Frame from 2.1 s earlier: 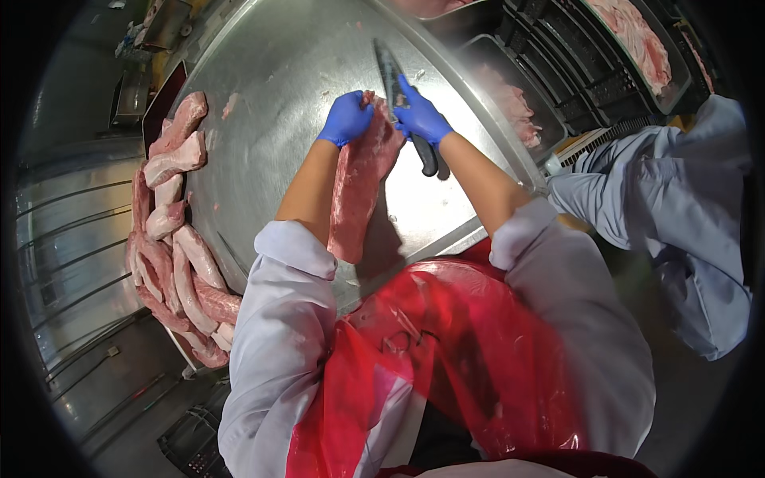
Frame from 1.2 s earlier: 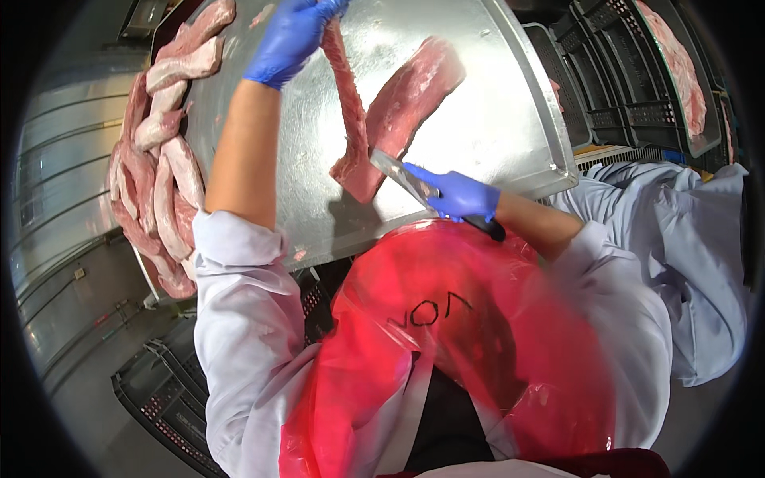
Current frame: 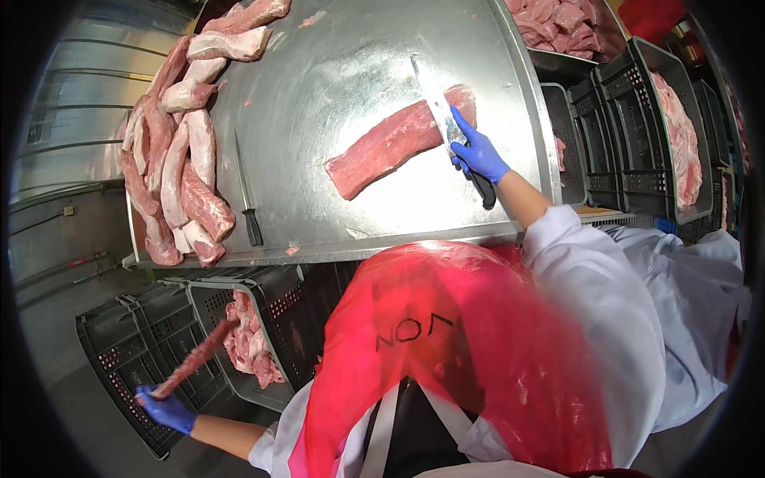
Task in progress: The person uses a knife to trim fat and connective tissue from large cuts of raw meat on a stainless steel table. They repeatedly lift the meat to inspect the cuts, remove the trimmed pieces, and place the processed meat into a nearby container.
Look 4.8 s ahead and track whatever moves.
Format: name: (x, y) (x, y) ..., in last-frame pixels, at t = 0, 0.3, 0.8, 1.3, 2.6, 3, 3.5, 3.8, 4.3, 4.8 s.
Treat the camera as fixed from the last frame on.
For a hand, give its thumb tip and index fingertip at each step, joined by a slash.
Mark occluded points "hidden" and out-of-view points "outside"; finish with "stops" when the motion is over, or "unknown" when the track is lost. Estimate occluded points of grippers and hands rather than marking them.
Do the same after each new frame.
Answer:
black-handled butcher knife: (452, 131) (486, 140) (508, 143) (502, 150) (467, 126) (449, 158) (430, 138) (416, 138) (393, 186) (354, 185)
long pink pork loin: (400, 137) (400, 137) (405, 131) (397, 131) (410, 141) (405, 141) (388, 150) (390, 141) (385, 135) (372, 126)
long pale strip of fat and meat: hidden hidden hidden hidden hidden hidden (431, 110) (439, 103) (428, 107) (404, 115)
left hand: (141, 392)/(145, 388) (227, 302)/(205, 299) (400, 136)/(396, 118) (432, 95)/(419, 80) (444, 91)/(435, 92) (444, 75)/(437, 81) (470, 79)/(466, 81) (481, 70)/(476, 73) (489, 58)/(481, 57) (487, 72)/(478, 72)
right hand: (453, 142)/(455, 106) (479, 145)/(491, 112) (499, 154)/(521, 129) (497, 152)/(519, 129) (462, 138)/(471, 101) (448, 152)/(452, 118) (440, 165)/(435, 154) (417, 151)/(419, 129) (389, 190)/(393, 154) (349, 181)/(354, 166)

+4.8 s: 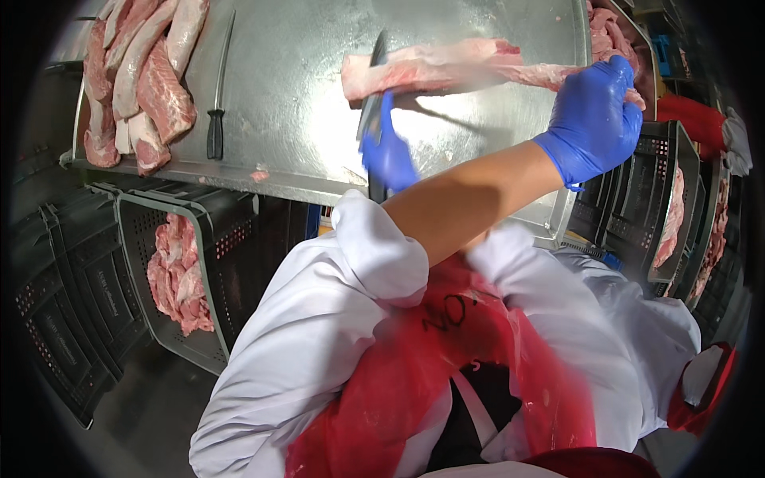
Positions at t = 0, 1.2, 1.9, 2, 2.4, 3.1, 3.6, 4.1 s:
black-handled butcher knife: (372, 117) (396, 135) (427, 145) (447, 155) (634, 137) (512, 73) (485, 116) (471, 79)
long pale strip of fat and meat: (520, 74) (455, 127) (506, 136) (515, 144) hidden hidden hidden hidden
left hand: (636, 101)/(628, 94) (375, 155)/(372, 155) (136, 248)/(134, 250) (139, 254)/(130, 257) (462, 52)/(451, 36) (494, 54)/(492, 52) (505, 47)/(501, 45) (524, 46)/(520, 46)
right hand: (370, 111)/(378, 96) (417, 161)/(401, 129) (457, 158)/(434, 135) (473, 169)/(456, 143) (622, 145)/(645, 126) (508, 79)/(524, 57) (491, 116)/(499, 81) (465, 86)/(474, 62)

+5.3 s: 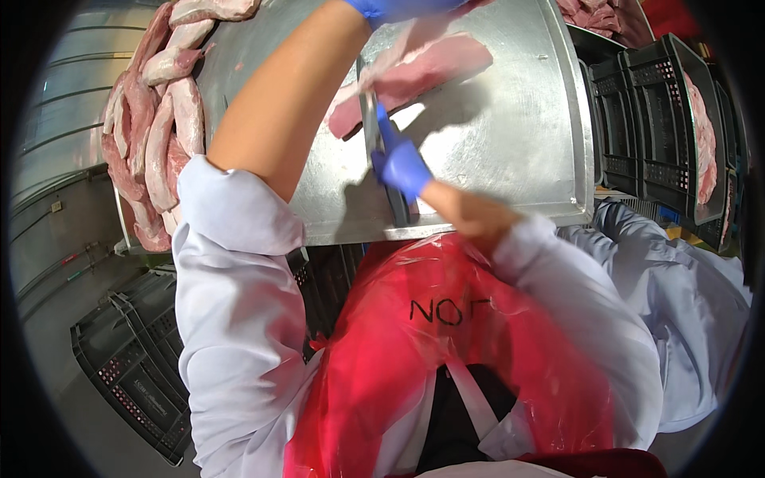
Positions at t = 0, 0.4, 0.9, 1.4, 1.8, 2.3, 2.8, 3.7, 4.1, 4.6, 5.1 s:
black-handled butcher knife: (377, 146) (351, 110) (357, 114) (402, 86) (516, 91) (500, 74) (494, 113) (459, 120) (476, 123) (441, 144) (399, 162)
long pink pork loin: (412, 79) (373, 90) (410, 97) (410, 97) (464, 103) (466, 103) (462, 106) (430, 120) (417, 119) stops
long pale pink fat strip: (406, 42) (326, 50) (167, 252) hidden hidden hidden hidden hidden hidden hidden hidden
thin strip of connective tissue: hidden hidden hidden hidden hidden hidden (487, 68) (462, 68) (388, 95) (413, 90) (364, 92)
left hand: outside outside (93, 379)/(87, 368) (175, 332)/(163, 335) (465, 67)/(461, 57) (476, 65)/(479, 60) (490, 59)/(490, 58) (487, 38)/(481, 38) (373, 85)/(379, 63) (416, 78)/(419, 69) (357, 71)/(361, 56)
right hand: (376, 150)/(383, 105) (348, 138)/(342, 103) (354, 124)/(347, 79) (413, 100)/(414, 61) (503, 90)/(531, 72) (499, 86)/(513, 57) (493, 109)/(493, 77) (461, 138)/(464, 100) (476, 140)/(485, 103) (443, 145)/(439, 108) (400, 176)/(392, 137)

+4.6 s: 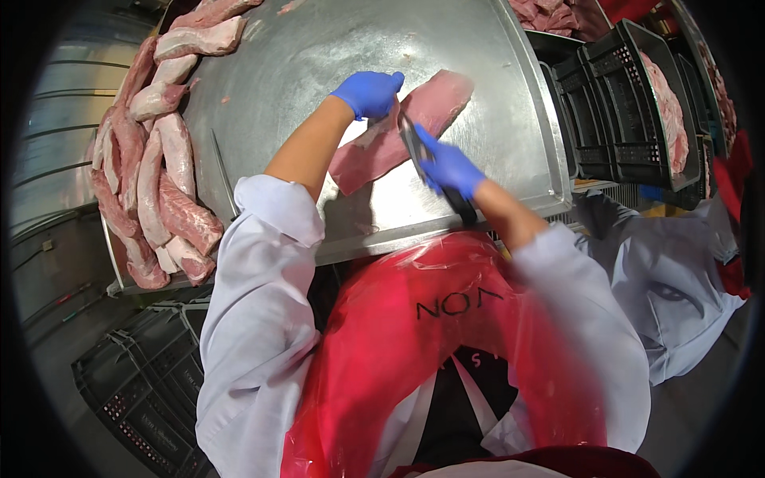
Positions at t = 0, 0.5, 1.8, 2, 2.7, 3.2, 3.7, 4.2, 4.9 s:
black-handled butcher knife: (422, 158) (386, 178) (399, 95) (438, 149) (519, 126) (498, 119) (508, 130) (525, 137) (503, 110)
long pink pork loin: (394, 135) (394, 135) (396, 110) (404, 101) (421, 87) outside hidden hidden hidden
fat-covered pork loin: (198, 39) (198, 39) (198, 39) (198, 39) (198, 39) (198, 39) (198, 39) (207, 35) (289, 70)
thin strip of connective tissue: (392, 110) (352, 113) hidden hidden hidden hidden hidden hidden hidden
left hand: (393, 99)/(395, 90) (343, 95)/(346, 81) (388, 143)/(373, 126) (378, 131)/(359, 119) (449, 78)/(410, 46) outside (263, 32)/(242, 30) (227, 51)/(228, 27) (344, 91)/(327, 59)
right hand: (424, 158)/(417, 124) (388, 191)/(376, 155) (419, 118)/(399, 82) (451, 168)/(427, 128) (509, 139)/(529, 114) (499, 134)/(512, 105) (507, 138)/(521, 114) (517, 148)/(534, 128) (496, 125)/(521, 101)

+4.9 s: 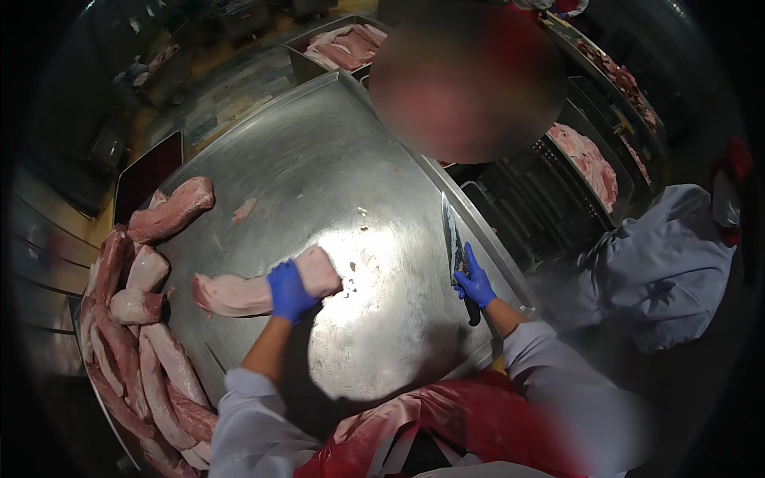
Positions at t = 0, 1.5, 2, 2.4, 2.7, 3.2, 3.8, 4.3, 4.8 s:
black-handled butcher knife: (458, 259) (372, 224) (356, 233) (375, 289) (367, 260) (405, 362) (489, 312) (465, 275) (405, 329)
fat-covered pork loin: (268, 290) (340, 288) (340, 288) (340, 288) (340, 288) (340, 288) (338, 292) (363, 317) (369, 314)
long red meat strip: hidden hidden hidden hidden hidden hidden hidden (379, 261) (352, 311)
left hand: (320, 295)/(294, 267) (330, 226)/(315, 205) (339, 233)/(318, 206) (340, 231)/(316, 206) (354, 291)/(334, 256) (349, 275)/(325, 245) (342, 288)/(343, 273) (370, 263)/(362, 254) (322, 258)/(321, 251)
right hand: (457, 275)/(469, 243) (370, 229)/(374, 197) (357, 239)/(354, 206) (373, 289)/(368, 254) (362, 265)/(358, 232) (407, 363)/(398, 330) (487, 327)/(494, 290) (457, 274)/(460, 243) (417, 332)/(378, 318)

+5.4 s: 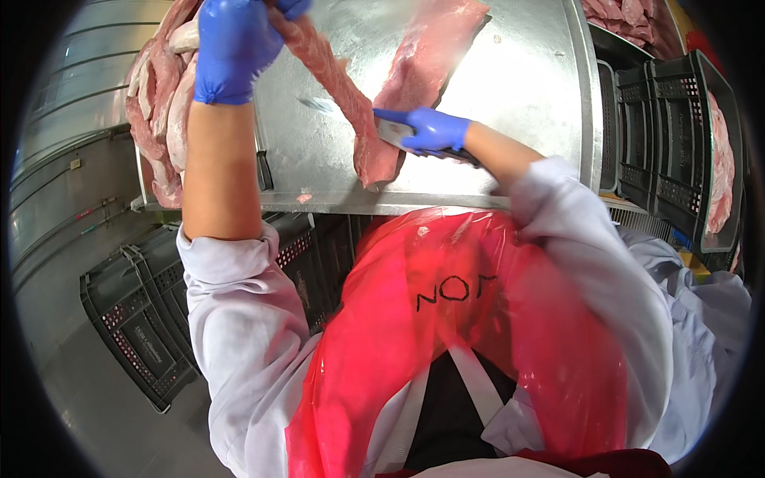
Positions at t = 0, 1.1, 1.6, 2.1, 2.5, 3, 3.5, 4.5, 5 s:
black-handled butcher knife: (388, 129) (462, 43) (460, 54) (456, 24) (455, 47) (525, 82) (456, 58) (446, 42) (483, 91)
fat-covered pork loin: (418, 78) (403, 86) (403, 86) (412, 82) (411, 86) (435, 89) (419, 96) (419, 96) (413, 99)
long red meat strip: (329, 72) (202, 343) hidden hidden hidden hidden hidden hidden hidden
left hand: outside (141, 373)/(137, 365) (331, 177)/(312, 148) (374, 147)/(372, 118) (358, 140)/(362, 114) (445, 29)/(428, 29) (434, 28)/(426, 38) (443, 16)/(431, 30) (420, 4)/(415, 16)
right hand: (416, 144)/(382, 112) (466, 61)/(464, 25) (456, 47)/(461, 14) (453, 35)/(461, 2) (451, 63)/(455, 26) (514, 98)/(540, 64) (458, 60)/(460, 30) (451, 53)/(440, 23) (490, 96)/(463, 68)

